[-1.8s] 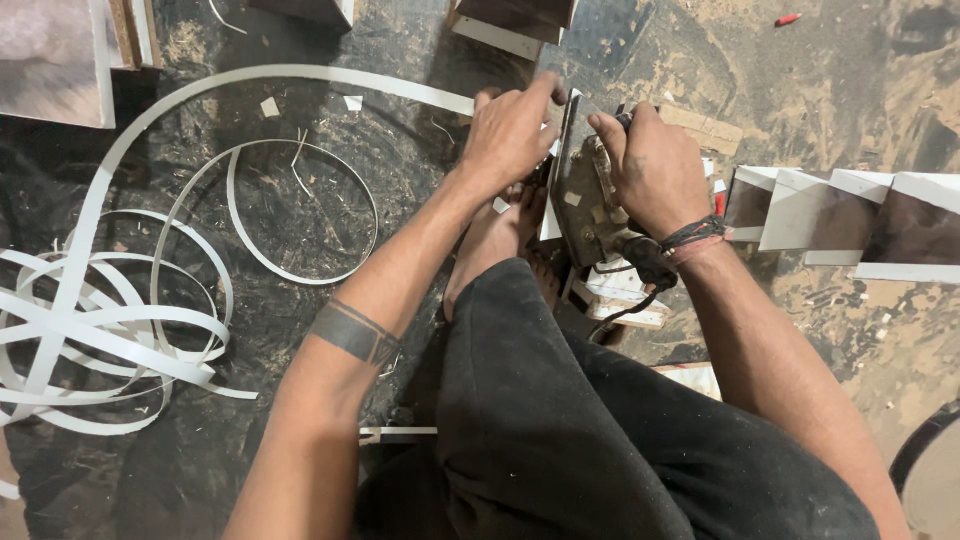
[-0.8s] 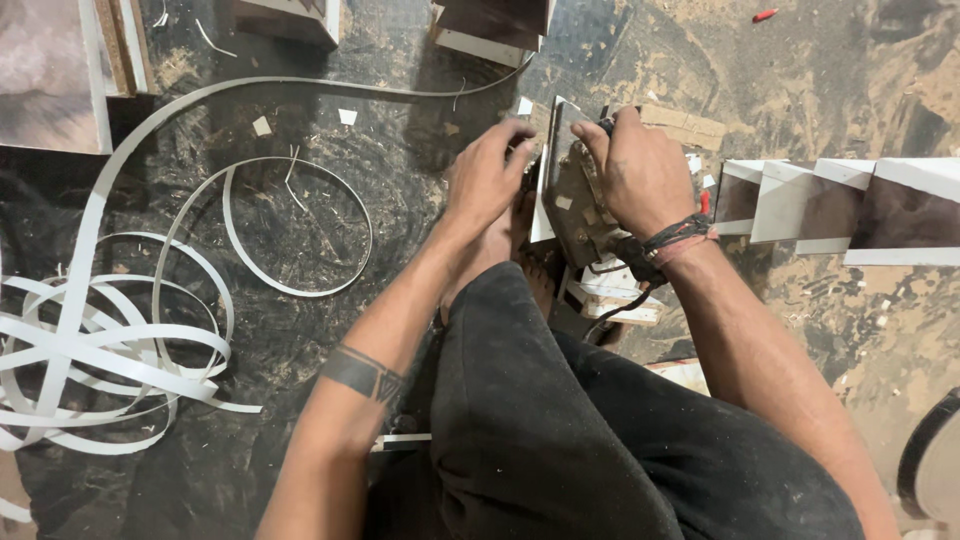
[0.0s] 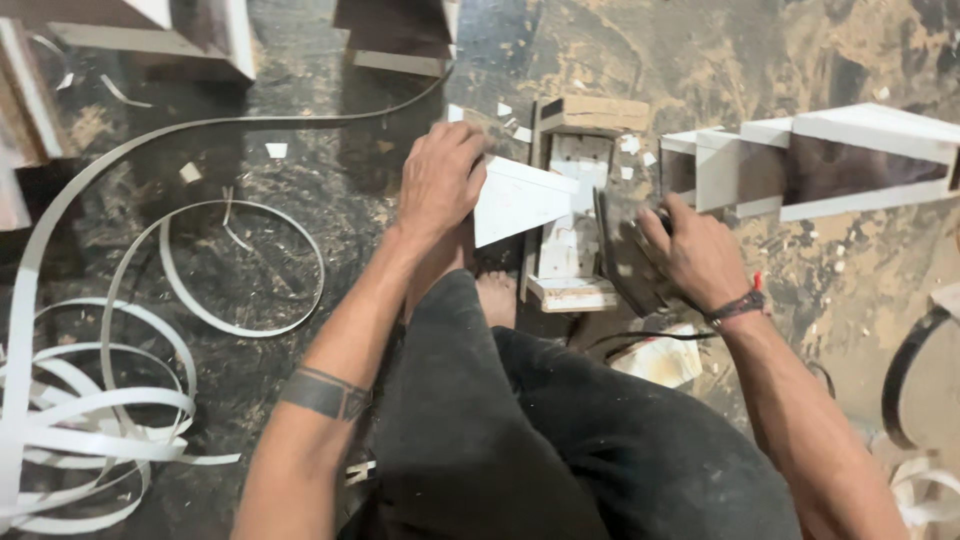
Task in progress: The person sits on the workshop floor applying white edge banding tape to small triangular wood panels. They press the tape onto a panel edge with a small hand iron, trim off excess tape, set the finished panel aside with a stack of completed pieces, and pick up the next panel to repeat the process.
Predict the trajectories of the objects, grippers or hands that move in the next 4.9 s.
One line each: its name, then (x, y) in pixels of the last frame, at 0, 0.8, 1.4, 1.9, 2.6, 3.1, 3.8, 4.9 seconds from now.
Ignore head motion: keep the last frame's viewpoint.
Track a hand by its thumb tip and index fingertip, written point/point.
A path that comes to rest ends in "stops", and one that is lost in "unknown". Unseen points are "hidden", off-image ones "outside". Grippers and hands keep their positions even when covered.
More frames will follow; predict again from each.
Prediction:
small hand iron: (633, 258) (683, 333) (704, 343) stops
small tapered laminated wood piece: (518, 198) (527, 203) (508, 198) (497, 200) (503, 202) (499, 215) (513, 205) (514, 202)
left hand: (490, 163)/(489, 145) (498, 183)/(504, 160) (489, 174)/(482, 150) (482, 165)/(475, 150) (486, 159)/(486, 148) stops
right hand: (644, 215)/(665, 211) (678, 294)/(703, 295) (533, 182)/(538, 169) (521, 177)/(532, 174) (530, 183)/(544, 177) (479, 120)/(498, 145) (573, 113)/(549, 156) (577, 171)/(590, 185)

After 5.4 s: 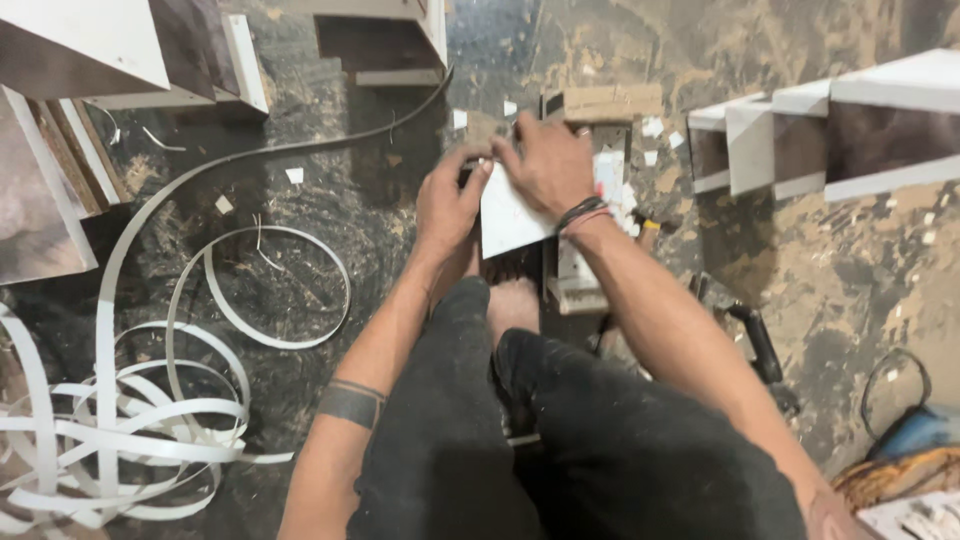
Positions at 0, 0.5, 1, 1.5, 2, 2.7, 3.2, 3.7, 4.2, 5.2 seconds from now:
small hand iron: (747, 339) (747, 339) (747, 339) (747, 339) (747, 339) (716, 338) (713, 321) (620, 243) (568, 236) (501, 262)
long white edge banding tape: (108, 285) (108, 285) (121, 286) (145, 340) (140, 351) (139, 344) (124, 350) (124, 352) (120, 356) (114, 371)
small tapered laminated wood piece: (510, 218) (521, 205) (521, 205) (521, 203) (524, 199) (528, 200) (525, 198) (522, 199) (506, 193) (500, 178)
left hand: (487, 166)/(485, 152) (421, 142)/(411, 131) (387, 174)/(383, 169) (489, 253)/(501, 231) (497, 255)/(500, 232) (502, 253)/(499, 235) (504, 245)/(499, 233) (508, 248)/(503, 234) (509, 249)/(504, 234) (478, 244)/(475, 247)
right hand: (496, 139)/(523, 136) (632, 179)/(634, 192) (642, 182)/(638, 203) (579, 225)/(588, 207) (583, 208)/(590, 204) (731, 287)/(750, 284) (730, 296)/(744, 308) (625, 231)/(663, 227) (571, 234)/(614, 223) (505, 225)/(549, 221)

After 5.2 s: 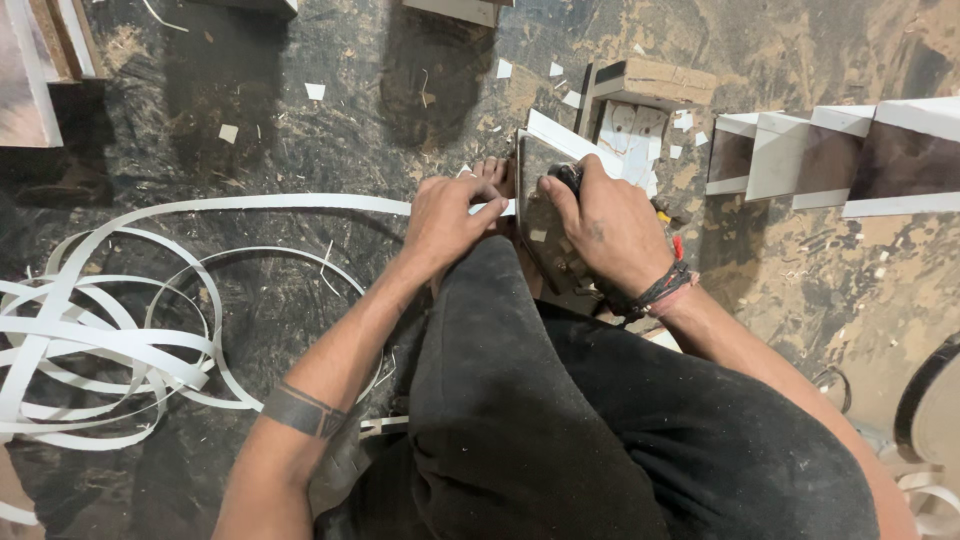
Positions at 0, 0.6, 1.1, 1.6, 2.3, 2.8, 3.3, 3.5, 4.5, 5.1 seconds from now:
small hand iron: (555, 218) (556, 219) (555, 220) (562, 218) (680, 236) (703, 322) (717, 335) stops
long white edge banding tape: (70, 270) (77, 262) (85, 249) (76, 239) (105, 202) stops
small tapered laminated wood piece: (552, 135) (552, 135) (552, 135) (552, 135) (564, 166) (555, 169) (535, 160) (580, 173) (544, 154) (550, 164)
left hand: (502, 203)/(496, 206) (512, 210)/(503, 209) (480, 218)/(479, 211) (503, 225)/(501, 195) (514, 225)/(513, 211) (511, 229)/(523, 209) (508, 236)/(516, 208) (505, 228)/(509, 212) (545, 254)/(577, 199) (481, 229)/(536, 210)
right hand: (548, 184)/(588, 190) (547, 182)/(588, 193) (545, 186)/(584, 194) (551, 185)/(593, 192) (695, 184)/(715, 193) (704, 301)/(712, 310) (550, 187)/(552, 168) (482, 133)/(494, 82) (607, 111)/(616, 80) (637, 149)/(636, 140)

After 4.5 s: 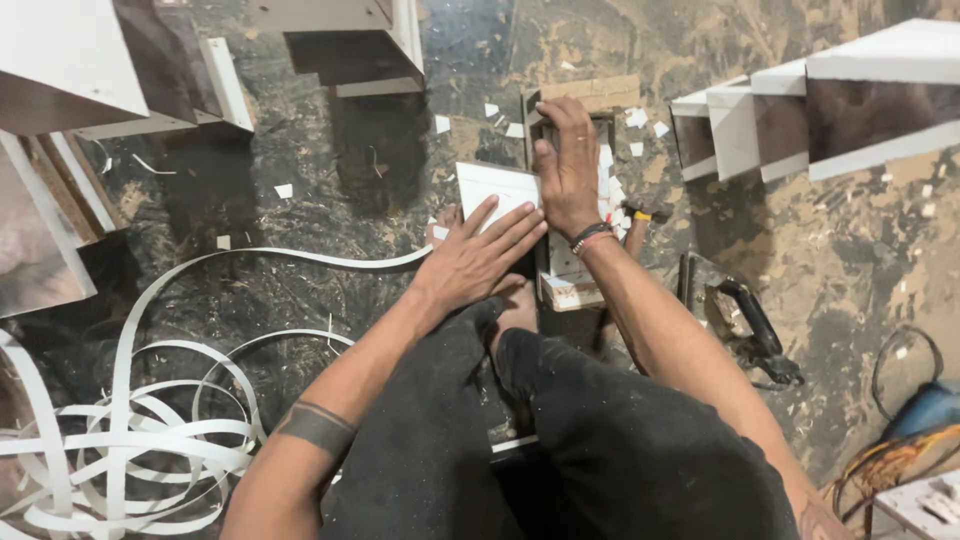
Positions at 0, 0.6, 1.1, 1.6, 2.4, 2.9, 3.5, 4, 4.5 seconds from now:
small tapered laminated wood piece: (495, 192) (506, 198) (503, 196) (505, 195) (507, 199) (487, 200) (503, 198) (514, 203) (508, 198)
left hand: (524, 283)/(541, 223) (458, 274)/(502, 244) (458, 273)/(498, 241) (458, 272)/(498, 242) (470, 269)/(493, 246) (466, 285)/(491, 247) (439, 289)/(434, 251) (465, 216)/(464, 199) (369, 173)/(348, 157)
right hand: (538, 138)/(543, 106) (589, 160)/(590, 150) (557, 193)/(561, 191) (564, 192)/(565, 191) (581, 198)/(587, 193) (500, 186)/(506, 129) (577, 194)/(579, 171) (564, 200)/(570, 188) (554, 203)/(558, 192)

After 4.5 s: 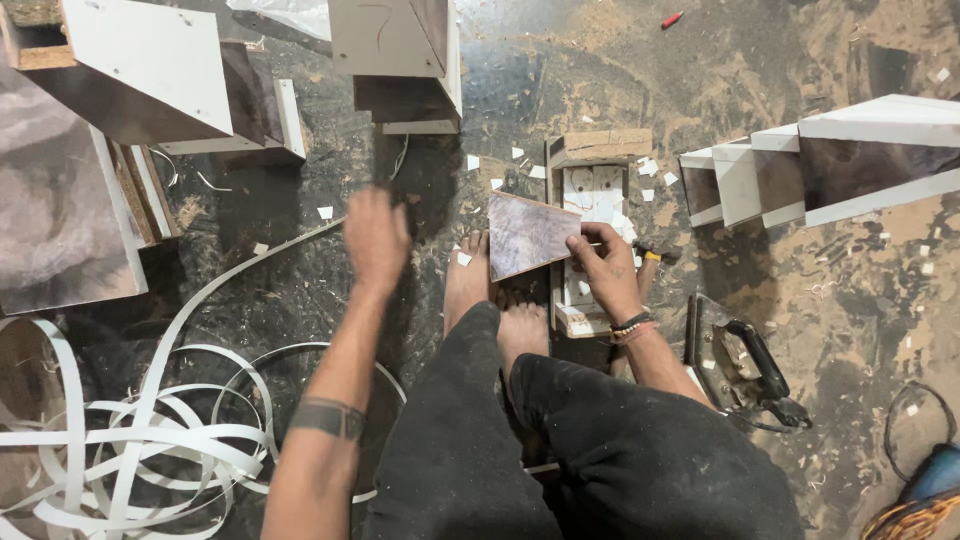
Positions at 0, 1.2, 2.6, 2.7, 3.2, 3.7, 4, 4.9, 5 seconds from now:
small hand iron: (739, 364) (739, 364) (725, 354) (714, 341) (608, 249) (552, 241) (529, 239) (516, 237) (517, 240)
long white edge banding tape: (158, 364) (264, 325) (277, 320) (267, 329) (258, 337) (247, 344) (245, 350) (240, 353) (242, 359)
small tapered laminated wood piece: (528, 234) (530, 245) (541, 245) (536, 244) (531, 247) (509, 245) (502, 253) (500, 270) (500, 270)
left hand: (403, 203)/(386, 189) (494, 213)/(510, 196) (508, 213)/(529, 204) (509, 214)/(530, 205) (512, 213)/(534, 206) (494, 207)/(495, 192) (486, 204)/(480, 190) (489, 190)/(490, 183) (488, 180)/(488, 158)
right hand: (571, 240)/(575, 231) (574, 231)/(588, 214) (738, 338)/(750, 336) (731, 320)/(743, 330) (609, 235)/(635, 227) (547, 222)/(581, 215) (525, 203)/(562, 206) (515, 189)/(553, 195) (519, 189)/(554, 197)

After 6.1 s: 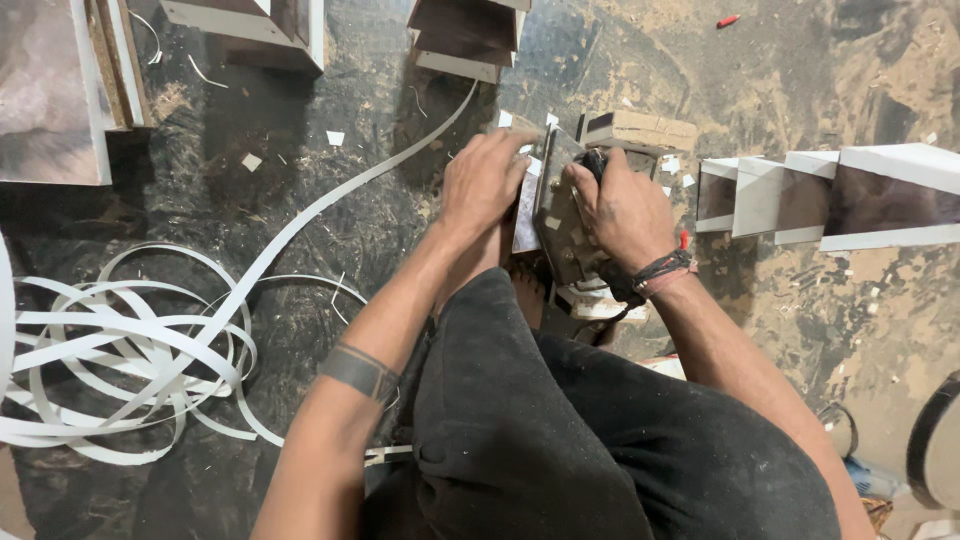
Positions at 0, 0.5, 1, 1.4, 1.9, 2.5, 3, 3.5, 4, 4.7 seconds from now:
small hand iron: (570, 210) (606, 221) (562, 203) (589, 218) (687, 298) (716, 368) (748, 360) stops
small tapered laminated wood piece: (526, 218) (541, 209) (523, 237) (532, 210) (559, 214) (574, 220) (547, 218) (551, 218) (552, 216) (543, 213)
left hand: (528, 165)/(534, 140) (529, 165)/(528, 154) (478, 128)/(486, 123) (525, 157)/(530, 141) (529, 181)/(530, 166) (552, 193)/(570, 178) (524, 172)/(523, 157) (525, 174)/(524, 168) (520, 174)/(515, 165) (506, 184)/(498, 177)
right hand: (570, 169)/(608, 172) (597, 186)/(632, 189) (545, 168)/(581, 164) (572, 189)/(608, 187) (686, 260)/(705, 259) (702, 331)/(727, 331) (557, 132)/(561, 140) (558, 135)/(563, 164) (624, 127)/(596, 158) (586, 204)/(594, 182)

